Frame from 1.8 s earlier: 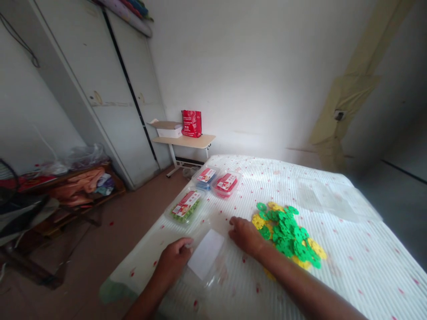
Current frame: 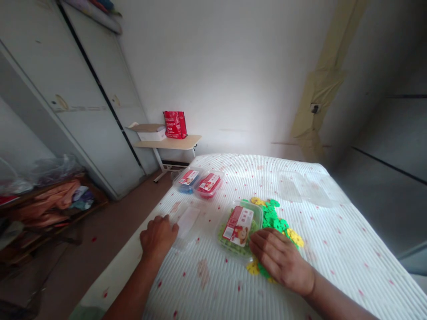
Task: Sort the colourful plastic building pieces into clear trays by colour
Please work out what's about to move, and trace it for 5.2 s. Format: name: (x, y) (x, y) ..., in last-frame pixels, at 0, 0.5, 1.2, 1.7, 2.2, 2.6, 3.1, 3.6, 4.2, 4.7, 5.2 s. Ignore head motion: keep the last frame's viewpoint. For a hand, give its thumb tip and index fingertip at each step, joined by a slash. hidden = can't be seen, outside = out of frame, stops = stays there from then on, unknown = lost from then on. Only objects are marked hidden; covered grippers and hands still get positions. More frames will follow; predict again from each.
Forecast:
clear plastic tray: (240, 231) (245, 224) (247, 231) (249, 233) (249, 235) (250, 232) (248, 227) (251, 214) (246, 206) (241, 205) (248, 203)
clear lid with red and white label: (240, 225) (246, 218) (248, 227) (254, 231) (254, 232) (258, 227) (285, 224) (300, 225) (305, 230) (302, 235) (296, 240)
bunch of lime green building pieces: (239, 233) (243, 227) (245, 231) (245, 234) (245, 234) (246, 233) (248, 229) (256, 220) (261, 231) stops
right hand: (260, 256)/(248, 248) (270, 254)/(255, 245) (269, 209)/(264, 202) (269, 203)/(265, 207) (269, 203)/(267, 208) (268, 198)/(268, 200) (290, 216)/(285, 209) (306, 219)/(304, 217) (310, 222)/(306, 221) (308, 228)/(306, 225) (305, 237)/(290, 225)

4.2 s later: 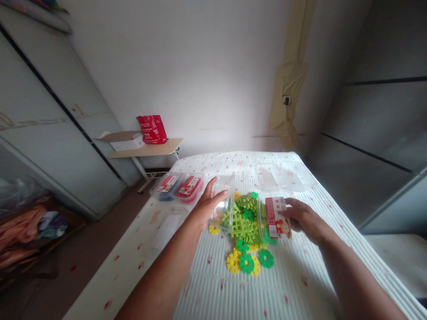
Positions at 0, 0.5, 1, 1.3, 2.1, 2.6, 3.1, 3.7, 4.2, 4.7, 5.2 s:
clear plastic tray: (221, 205) (214, 205) (223, 202) (229, 211) (235, 173) (240, 173) (244, 173) (246, 177) (245, 177) (239, 178) (239, 178)
clear lid with red and white label: (278, 218) (274, 224) (267, 230) (267, 235) (298, 219) (301, 217) (300, 217) (299, 215) (295, 218) (281, 222) (160, 237)
left hand: (227, 190)/(218, 180) (217, 192)/(207, 180) (207, 192)/(217, 190) (208, 194)/(219, 192) (221, 164)/(224, 165) unknown
right hand: (280, 210)/(279, 209) (279, 216)/(278, 213) (274, 225)/(262, 216) (272, 229)/(259, 216) (302, 214)/(290, 202) (305, 211)/(293, 194) (304, 211)/(292, 198) (303, 210)/(293, 200) (300, 212)/(289, 202) (286, 208)/(282, 211) (182, 241)/(173, 233)

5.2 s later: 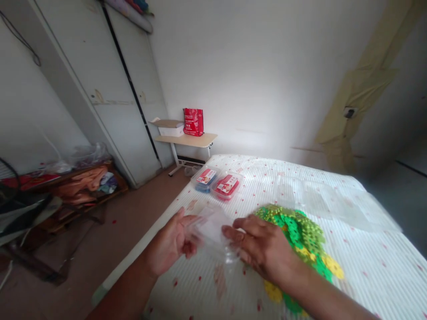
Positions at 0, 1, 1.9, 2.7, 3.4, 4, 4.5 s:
clear lid with red and white label: (215, 231) (201, 222) (201, 220) (188, 228) stops
clear plastic tray: (226, 188) (226, 188) (226, 188) (226, 188) (240, 204) (261, 223) (258, 220)
clear lid with red and white label: (227, 184) (227, 184) (227, 184) (226, 183) (244, 198) (270, 219) (267, 219)
bunch of red building pieces: (226, 189) (226, 189) (226, 189) (225, 189) (237, 205) (259, 221) (257, 219)
left hand: (189, 213)/(205, 225) (189, 216)/(192, 214) (188, 216)/(190, 210) (173, 223)/(176, 217) (222, 205)/(232, 208) (254, 214)/(265, 213) (252, 217)/(260, 213)
right hand: (238, 245)/(227, 232) (205, 234)/(204, 230) (217, 223)/(218, 211) (229, 200)/(226, 195) (253, 219)/(252, 219) (286, 255)/(285, 255) (281, 258)/(280, 253)

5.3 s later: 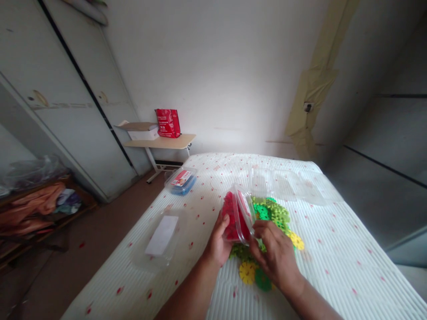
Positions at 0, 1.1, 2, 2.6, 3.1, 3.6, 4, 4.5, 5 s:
clear plastic tray: (233, 219) (246, 213) (231, 199) (215, 189) (221, 183) (225, 178) (227, 175) (228, 184) (235, 180)
clear lid with red and white label: (245, 213) (283, 197) (282, 200) (283, 198) (284, 198) (286, 198) (286, 198) (290, 196) (290, 196)
bunch of red building pieces: (233, 219) (244, 214) (257, 223) stops
left hand: (228, 215)/(231, 206) (247, 208)/(237, 191) (233, 199)/(219, 182) (200, 189)/(213, 191) unknown
right hand: (254, 239)/(253, 239) (293, 209)/(288, 207) (293, 212)/(286, 207) (295, 212)/(289, 207) (296, 211)/(291, 209) (296, 211)/(292, 208) (295, 211)/(292, 210) (300, 210)/(297, 213) (301, 209)/(298, 213)

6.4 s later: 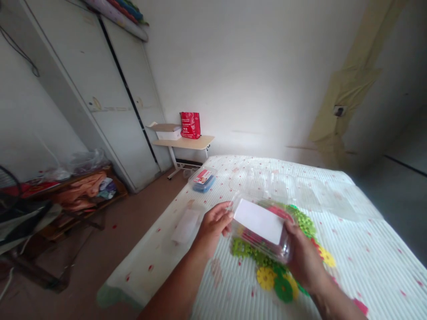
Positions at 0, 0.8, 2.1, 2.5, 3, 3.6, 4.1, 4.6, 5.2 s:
clear lid with red and white label: (260, 224) (181, 225) (185, 226) stops
clear plastic tray: (203, 181) (203, 181) (203, 181) (203, 181) (204, 180) (220, 190) (277, 231) (289, 239) (252, 219)
clear lid with red and white label: (202, 176) (202, 176) (202, 176) (202, 176) (203, 176) (218, 184) (277, 223) (289, 230) (260, 215)
bunch of blue building discs: (204, 184) (204, 184) (204, 184) (204, 184) (206, 182) (224, 194) (279, 238) (288, 241) (246, 220)
left hand: (232, 214)/(232, 205) (187, 202)/(191, 201) (187, 208)/(189, 200) (193, 195)/(185, 182) (210, 190)/(199, 175) (214, 203)/(211, 179) (275, 263)/(265, 212) (262, 223)/(279, 219) (249, 224)/(248, 207)
right hand: (284, 221)/(274, 227) (190, 246)/(199, 227) (194, 241)/(207, 220) (201, 243)/(213, 224) (222, 257)/(223, 239) (247, 238)/(243, 225) (300, 223)/(299, 205) (307, 214)/(292, 202) (277, 242)/(277, 232)

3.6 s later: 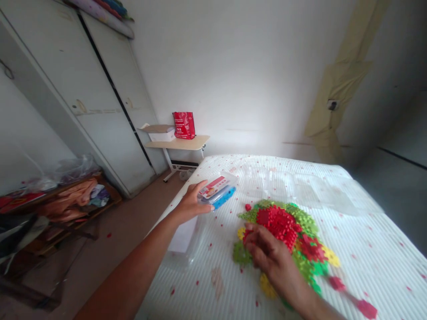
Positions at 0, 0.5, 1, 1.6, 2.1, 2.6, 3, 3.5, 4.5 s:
clear plastic tray: (218, 193) (282, 235) (295, 243) (254, 224) (256, 227) (265, 223) (272, 221) (266, 213) (241, 184)
clear lid with red and white label: (216, 187) (282, 227) (295, 233) (263, 218) (282, 211) (307, 219) (315, 227) (310, 224) (315, 228)
bunch of blue building discs: (222, 196) (284, 243) (294, 246) (248, 225) (256, 229) (264, 228) (285, 234) (288, 247) (280, 251)
left hand: (212, 207)/(208, 181) (281, 271)/(268, 216) (265, 228)/(282, 222) (251, 229)/(248, 209) (254, 231)/(247, 209) (266, 218)/(255, 200) (275, 207)/(256, 194) (271, 211)/(249, 190) (226, 181)/(232, 184)
right hand: (249, 245)/(245, 230) (305, 225)/(302, 205) (312, 215)/(294, 202) (283, 249)/(282, 238) (303, 235)/(308, 239) (332, 230)/(343, 237) (335, 240)/(345, 250) (330, 243)/(336, 251) (334, 247)/(341, 253)

